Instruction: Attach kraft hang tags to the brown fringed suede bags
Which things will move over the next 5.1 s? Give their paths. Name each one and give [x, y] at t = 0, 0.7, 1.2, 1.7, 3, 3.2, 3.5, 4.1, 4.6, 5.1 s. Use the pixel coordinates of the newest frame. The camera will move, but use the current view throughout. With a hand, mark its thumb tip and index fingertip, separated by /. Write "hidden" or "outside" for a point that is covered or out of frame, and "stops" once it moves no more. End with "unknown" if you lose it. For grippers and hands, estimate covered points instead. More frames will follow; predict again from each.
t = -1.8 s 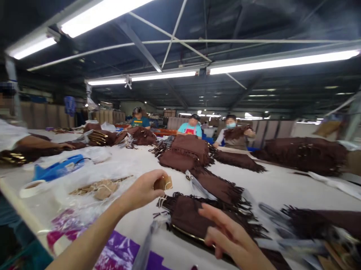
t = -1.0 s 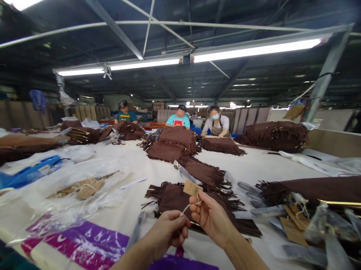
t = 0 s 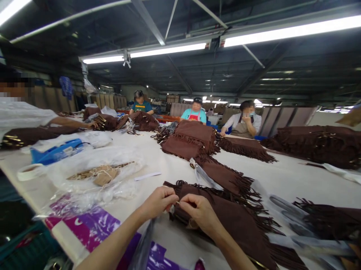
kraft hang tag with string: [192, 224] [189, 221] [187, 224] [184, 220] hidden hidden hidden hidden hidden hidden
left hand: [176, 199]/[173, 207] [161, 210]/[168, 209] [166, 211]/[168, 212] [160, 208]/[167, 207] [165, 205]/[166, 203] [165, 199]/[166, 199] [164, 215]/[168, 212] [165, 193]/[167, 196] [168, 201]/[170, 203] [166, 201]/[167, 203]
right hand: [182, 203]/[181, 211] [179, 205]/[181, 212] [180, 208]/[181, 214] [178, 207]/[180, 212] [169, 205]/[171, 211] [172, 208]/[174, 218] [171, 212]/[175, 222] [173, 198]/[171, 202] [172, 193]/[173, 199] [171, 194]/[171, 200]

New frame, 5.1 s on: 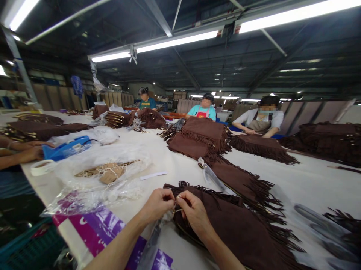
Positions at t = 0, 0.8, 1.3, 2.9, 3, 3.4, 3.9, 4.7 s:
kraft hang tag with string: hidden [184, 216] [180, 210] [157, 188] stops
left hand: [172, 204]/[174, 206] [168, 193]/[168, 192] [181, 208]/[182, 203] [137, 186]/[139, 174] [126, 193]/[130, 180] [122, 201]/[127, 188] [122, 201]/[127, 188] [119, 197]/[124, 185]
right hand: [178, 198]/[178, 203] [195, 228]/[185, 222] [187, 203]/[183, 200] unknown

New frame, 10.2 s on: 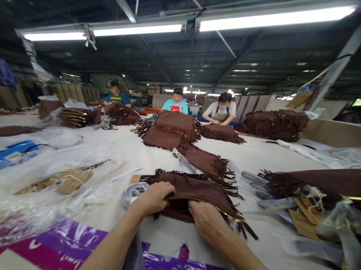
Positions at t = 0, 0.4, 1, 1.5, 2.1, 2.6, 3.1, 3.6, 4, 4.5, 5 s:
brown fringed suede bag: [189, 195] [191, 196] [190, 196] [189, 194] [195, 196] [195, 196] [196, 197] [196, 197] [193, 198] stops
gold metal clasp: hidden [173, 202] [173, 194] [172, 192] hidden hidden hidden hidden [156, 197] [173, 181] [179, 185]
left hand: [169, 199]/[173, 198] [165, 186]/[168, 187] [166, 185]/[167, 184] [165, 186]/[167, 183] [167, 188]/[169, 186] [165, 191]/[169, 184] [165, 194]/[172, 183] [164, 190]/[170, 183] [145, 203]/[151, 199] [157, 185]/[158, 190] [164, 191]/[165, 197]
right hand: [194, 207]/[190, 213] [176, 194]/[176, 202] [178, 192]/[177, 199] [175, 192]/[174, 196] [171, 192]/[170, 193] [175, 195]/[171, 196] [175, 194]/[172, 197] [175, 191]/[174, 197] [174, 195]/[172, 201] [173, 195]/[171, 198] [174, 195]/[174, 200]

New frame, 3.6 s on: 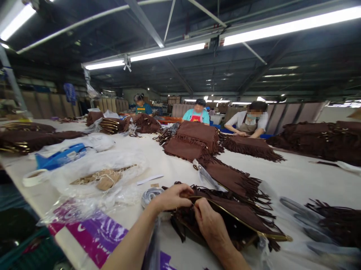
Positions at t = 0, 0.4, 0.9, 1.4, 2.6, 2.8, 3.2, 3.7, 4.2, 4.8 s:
gold metal clasp: hidden [178, 207] [194, 194] [201, 199] [202, 201] [201, 198] [201, 196] [200, 204] [199, 206] [195, 206]
left hand: [186, 202]/[192, 195] [167, 211]/[172, 208] [180, 194]/[181, 200] [186, 202]/[187, 210] [197, 207]/[199, 210] [195, 199]/[195, 204] [192, 189]/[191, 195] [196, 199]/[193, 200] [197, 203]/[192, 193] [197, 206]/[193, 198]
right hand: [198, 205]/[196, 211] [197, 210]/[193, 215] [196, 209]/[194, 211] [197, 209]/[197, 214] [199, 210]/[204, 211] [200, 205]/[205, 207] [210, 204]/[206, 201] [203, 199]/[201, 206] [203, 200]/[200, 205] [197, 206]/[198, 210]

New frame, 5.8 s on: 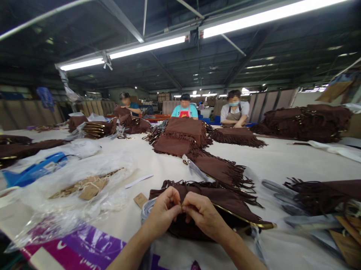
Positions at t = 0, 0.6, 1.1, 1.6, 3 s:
brown fringed suede bag: [208, 212] [207, 213] [207, 213] [206, 216] [192, 218]
coiled strap in plastic wrap: [147, 210] [160, 212] [177, 244] outside hidden
gold metal clasp: hidden [187, 210] [195, 227] [204, 247] hidden
left hand: [183, 208]/[178, 204] [160, 221]/[166, 203] [177, 257]/[171, 256] [182, 226]/[186, 220] outside/[249, 242]
right hand: [185, 207]/[188, 216] [195, 214]/[189, 214] outside/[170, 267] outside [260, 253]/[259, 260]

